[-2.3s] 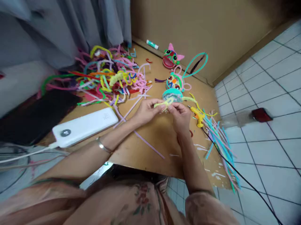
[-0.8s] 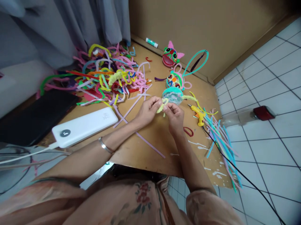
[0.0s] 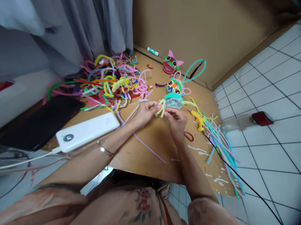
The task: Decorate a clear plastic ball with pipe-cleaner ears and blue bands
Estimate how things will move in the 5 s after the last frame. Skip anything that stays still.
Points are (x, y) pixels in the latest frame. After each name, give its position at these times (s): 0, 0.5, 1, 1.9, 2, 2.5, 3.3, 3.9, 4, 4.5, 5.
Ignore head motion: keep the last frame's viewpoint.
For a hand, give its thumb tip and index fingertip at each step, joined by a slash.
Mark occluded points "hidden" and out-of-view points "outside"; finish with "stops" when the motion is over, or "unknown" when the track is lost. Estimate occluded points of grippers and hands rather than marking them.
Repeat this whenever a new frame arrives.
left hand: (166, 106)/(160, 112) (168, 110)/(163, 112) (167, 111)/(163, 116) (166, 108)/(162, 112) (166, 108)/(161, 108) (164, 107)/(163, 107) (165, 108)/(162, 113) (168, 110)/(165, 110) stops

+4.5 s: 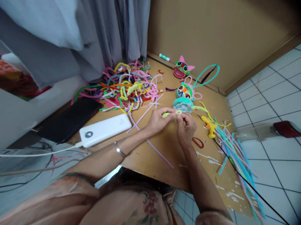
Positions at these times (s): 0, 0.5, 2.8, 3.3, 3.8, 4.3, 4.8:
long pale yellow pipe cleaner: hidden hidden (137, 59) (135, 40) (128, 51) (130, 65) (131, 78)
left hand: (178, 114)/(175, 115) (179, 115)/(176, 115) (132, 57)/(133, 57) (131, 39)/(126, 40) (122, 51)/(120, 51) unknown

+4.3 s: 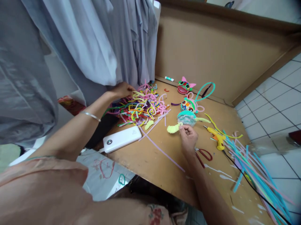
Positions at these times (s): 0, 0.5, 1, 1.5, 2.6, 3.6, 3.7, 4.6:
pale yellow woven pipe-cleaner piece: (174, 129) (175, 128) (175, 127) (169, 135) (179, 130) (176, 131) stops
long pale yellow pipe cleaner: (141, 89) (142, 98) (148, 99) (155, 111) (171, 121) (175, 121) (175, 120) (177, 122)
right hand: (180, 126)/(180, 130) (182, 125)/(182, 129) (182, 125)/(182, 129) (176, 130)/(175, 133) (185, 126)/(187, 130) (181, 128)/(181, 132) stops

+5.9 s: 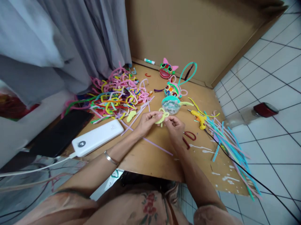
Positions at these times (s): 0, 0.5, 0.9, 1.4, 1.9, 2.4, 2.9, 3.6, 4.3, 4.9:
pale yellow woven pipe-cleaner piece: (162, 119) (156, 112) (153, 111) (146, 106) (157, 117) (159, 117) (159, 116) (161, 116) (161, 116) (157, 113)
long pale yellow pipe cleaner: (163, 111) (162, 108) (163, 106) (161, 115) (158, 132) (165, 136) (168, 128) (161, 132) (157, 136) (155, 132)
left hand: (164, 116)/(164, 117) (160, 112)/(158, 114) (157, 110)/(155, 110) (150, 104)/(146, 106) (162, 121)/(159, 119) (164, 120)/(161, 119) (163, 117)/(161, 117) (165, 118)/(164, 115) (166, 119)/(163, 117) (162, 113)/(158, 115)
right hand: (165, 118)/(164, 121) (168, 116)/(169, 114) (170, 115)/(170, 113) (167, 116)/(166, 116) (160, 121)/(161, 113) (165, 118)/(162, 120) (171, 115)/(171, 119) (167, 117)/(167, 121) (166, 119)/(165, 123) (161, 120)/(166, 115)

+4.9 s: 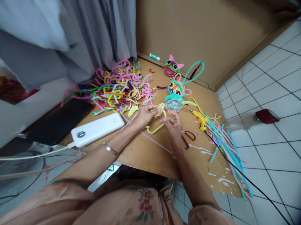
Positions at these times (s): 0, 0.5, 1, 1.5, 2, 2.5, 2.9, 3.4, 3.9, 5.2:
pale yellow woven pipe-cleaner piece: (159, 110) (158, 110) (163, 125) (162, 115) (162, 114) (164, 116) (163, 118) (162, 118) (162, 116) (164, 119)
long pale yellow pipe cleaner: (156, 129) (153, 129) (149, 119) (159, 107) (164, 131) (162, 131) (161, 130) (159, 136) (161, 133) (173, 127)
left hand: (165, 110)/(160, 112) (165, 112)/(158, 114) (167, 129)/(164, 127) (168, 119)/(164, 119) (168, 115)/(164, 117) (167, 114)/(166, 119) (167, 112)/(165, 117) (167, 114)/(162, 118) (168, 114)/(163, 116) (168, 121)/(165, 123)
right hand: (163, 117)/(168, 113) (167, 118)/(162, 116) (165, 118)/(164, 119) (167, 118)/(166, 119) (167, 116)/(165, 117) (168, 116)/(166, 118) (168, 116)/(167, 118) (166, 116)/(165, 120) (167, 115)/(166, 118) (169, 115)/(168, 119)

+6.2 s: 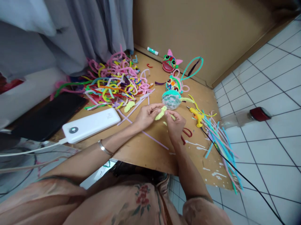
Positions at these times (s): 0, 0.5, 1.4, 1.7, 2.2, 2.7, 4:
long pale yellow pipe cleaner: (171, 117) (169, 118) (165, 119) (171, 114) (165, 119) (163, 123) (162, 124)
left hand: (164, 110)/(165, 107) (164, 110)/(160, 116) (161, 114)/(160, 115) (165, 122)/(165, 122) (166, 112)/(161, 115) stops

